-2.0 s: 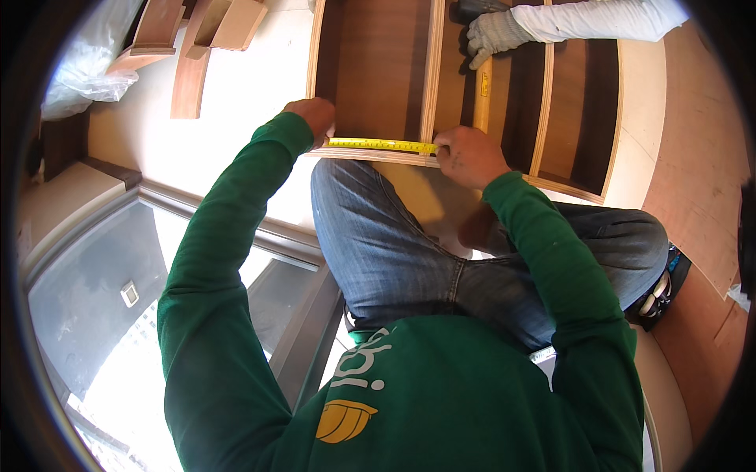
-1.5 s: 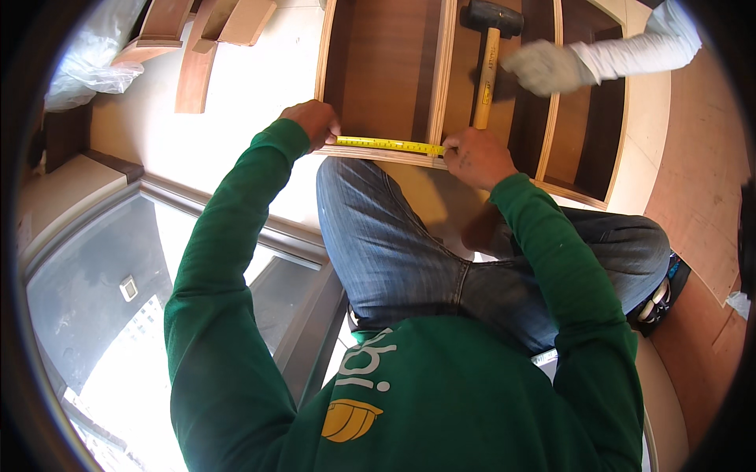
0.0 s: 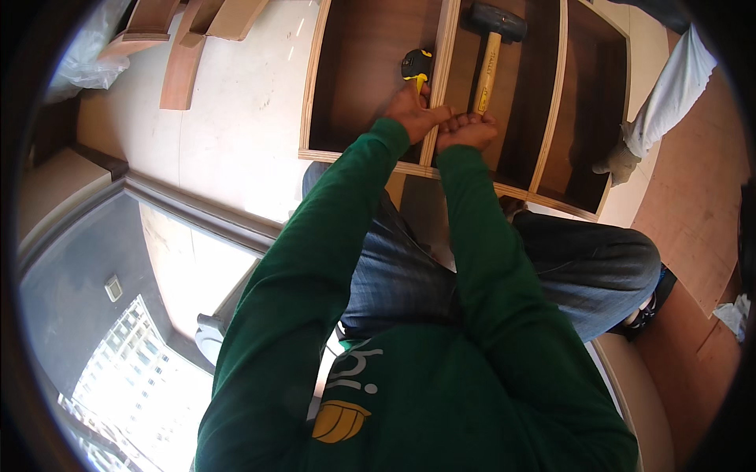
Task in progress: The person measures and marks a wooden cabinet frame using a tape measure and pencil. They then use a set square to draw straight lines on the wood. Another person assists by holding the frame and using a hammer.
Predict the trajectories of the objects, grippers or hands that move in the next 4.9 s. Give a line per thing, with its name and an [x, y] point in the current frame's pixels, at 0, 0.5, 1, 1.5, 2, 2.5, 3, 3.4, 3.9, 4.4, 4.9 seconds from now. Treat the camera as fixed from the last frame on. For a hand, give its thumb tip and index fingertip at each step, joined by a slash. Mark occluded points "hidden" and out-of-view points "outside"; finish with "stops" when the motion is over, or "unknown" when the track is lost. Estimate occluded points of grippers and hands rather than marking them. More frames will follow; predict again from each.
yellow and black tape measure: [416, 66] [400, 53] [484, 192] [451, 190] [440, 163] [434, 164] [431, 164] [428, 165] [430, 160] [428, 160] [464, 170]
left hand: [448, 113]/[426, 97] [432, 84]/[407, 78] [450, 206]/[454, 191] [372, 178]/[374, 177] [388, 150]/[396, 148] [380, 149]/[384, 146] [376, 151]/[380, 147] [369, 153]/[374, 148] [371, 152]/[373, 147] [371, 150]/[372, 145] [382, 156]/[389, 151]
right hand: [490, 114]/[477, 123] [532, 64]/[517, 74] [461, 198]/[456, 180] [519, 217]/[521, 207] [501, 180]/[504, 177] [483, 177]/[489, 174] [480, 176]/[487, 176] [478, 176]/[486, 176] [479, 172]/[488, 171] [478, 171]/[488, 171] [460, 137]/[471, 149]

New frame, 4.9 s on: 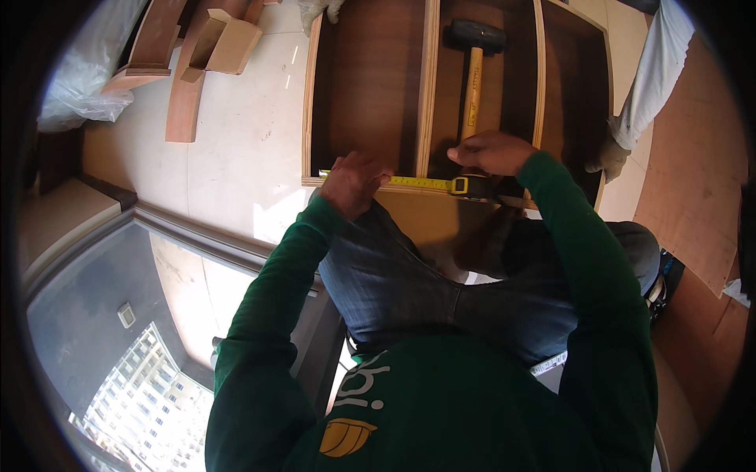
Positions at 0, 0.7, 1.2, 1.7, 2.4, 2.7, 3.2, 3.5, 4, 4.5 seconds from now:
yellow and black tape measure: [461, 185] [403, 225] [409, 224] [437, 176] [389, 176] [388, 172] [387, 173] [388, 172] [389, 176] [494, 180]
left hand: [381, 179]/[387, 174] [386, 202]/[403, 197] [379, 203]/[402, 192] [383, 165]/[390, 160] [313, 161]/[318, 162] [306, 160]/[311, 161] [306, 159]/[312, 161] [307, 165]/[314, 165] [311, 160]/[311, 164] [423, 166]/[426, 161]
right hand: [453, 154]/[466, 164] [484, 116]/[476, 125] [429, 121]/[437, 123] [465, 196]/[463, 165] [456, 182]/[454, 180] [457, 179]/[454, 178] [458, 178]/[456, 180] [454, 177]/[457, 175] [461, 181]/[456, 180] [558, 194]/[557, 192]

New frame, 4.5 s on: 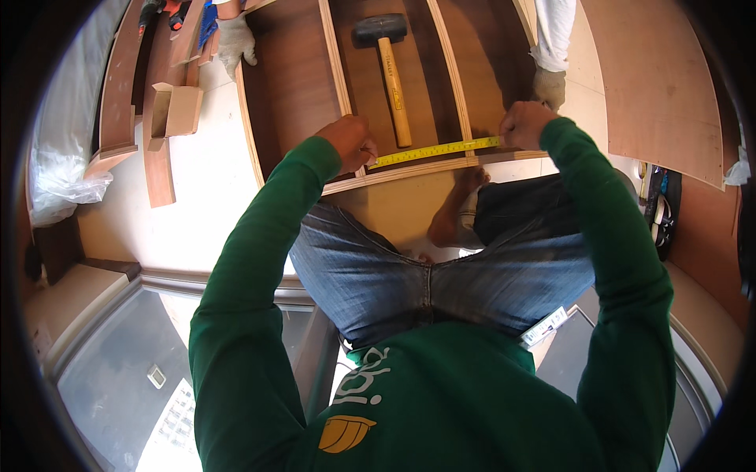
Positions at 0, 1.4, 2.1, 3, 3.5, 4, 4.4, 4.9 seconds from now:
yellow and black tape measure: [437, 150] [437, 186] [476, 213] [473, 201] [471, 199] [478, 201] [455, 163] [458, 139]
left hand: [366, 160]/[369, 155] [420, 203]/[422, 199] [446, 201]/[459, 194] [447, 193]/[456, 187] [445, 189]/[454, 185] [446, 189]/[457, 183] [450, 156]/[451, 156] [386, 156]/[387, 150]
right hand: [507, 141]/[508, 140] [439, 200]/[440, 189] [509, 104]/[508, 118] [501, 100]/[500, 115] [499, 100]/[497, 112] [505, 99]/[505, 101] [455, 175]/[455, 127] [532, 129]/[532, 131]

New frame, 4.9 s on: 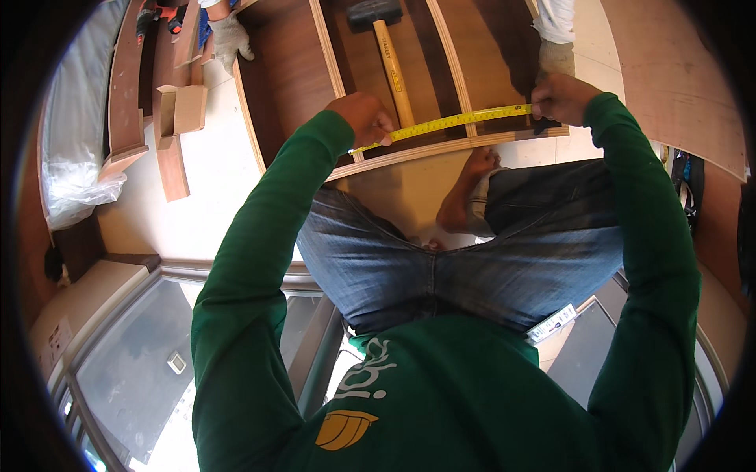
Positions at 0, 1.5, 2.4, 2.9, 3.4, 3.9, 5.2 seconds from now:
yellow and black tape measure: [461, 119] [459, 135] [450, 165] [438, 196] [462, 182] [461, 183] [457, 191]
left hand: [386, 141]/[388, 134] [396, 150]/[395, 145] [437, 170]/[438, 163] [444, 167]/[437, 165] [453, 157]/[456, 139] [454, 156]/[458, 139] [448, 161]/[439, 160]
right hand: [540, 107]/[541, 109] [520, 131]/[527, 123] [464, 181]/[476, 169] [506, 53]/[510, 67] [495, 76]/[494, 91] [494, 75]/[493, 87] [436, 169]/[416, 115]

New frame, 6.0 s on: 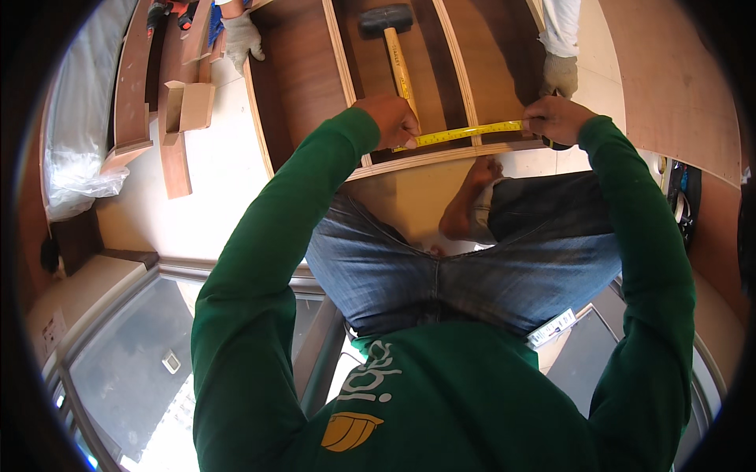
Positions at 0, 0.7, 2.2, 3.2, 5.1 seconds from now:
yellow and black tape measure: [470, 132] [449, 146] [545, 130] [529, 132] [525, 140]
left hand: [409, 142]/[411, 135] [380, 154]/[381, 152] [488, 132]/[486, 125] [473, 132]/[474, 128] [471, 138]/[474, 138]
right hand: [528, 125]/[529, 131] [511, 141]/[515, 144] [596, 132]/[600, 134] [576, 137]/[570, 132] [569, 147]/[566, 145]

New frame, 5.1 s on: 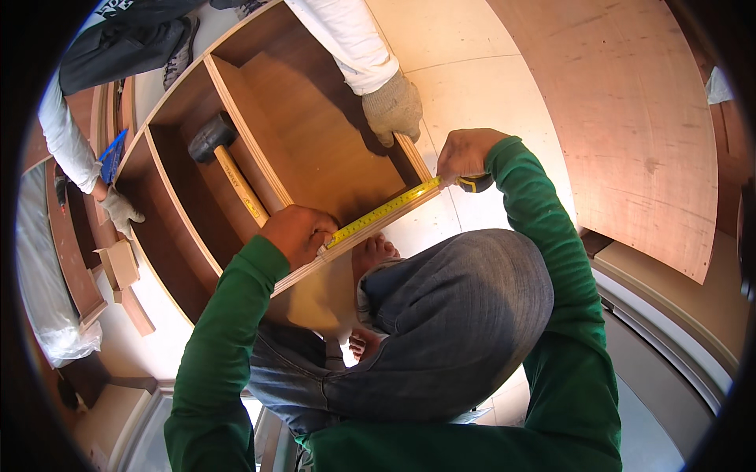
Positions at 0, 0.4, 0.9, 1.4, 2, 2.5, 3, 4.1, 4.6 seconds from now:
yellow and black tape measure: [387, 209] [389, 207] [387, 206] [385, 206] [386, 194] [380, 199] stops
left hand: [325, 237]/[331, 233] [328, 240]/[329, 236] [329, 237]/[327, 235] [329, 237]/[328, 232] [332, 226]/[333, 221] [325, 235]/[327, 223] [320, 222]/[320, 220] [320, 222]/[320, 222] [314, 225]/[321, 221]
right hand: [446, 188]/[448, 182] [445, 185]/[451, 183] [441, 183]/[446, 184] [440, 182]/[446, 182] [444, 168]/[447, 168] stops

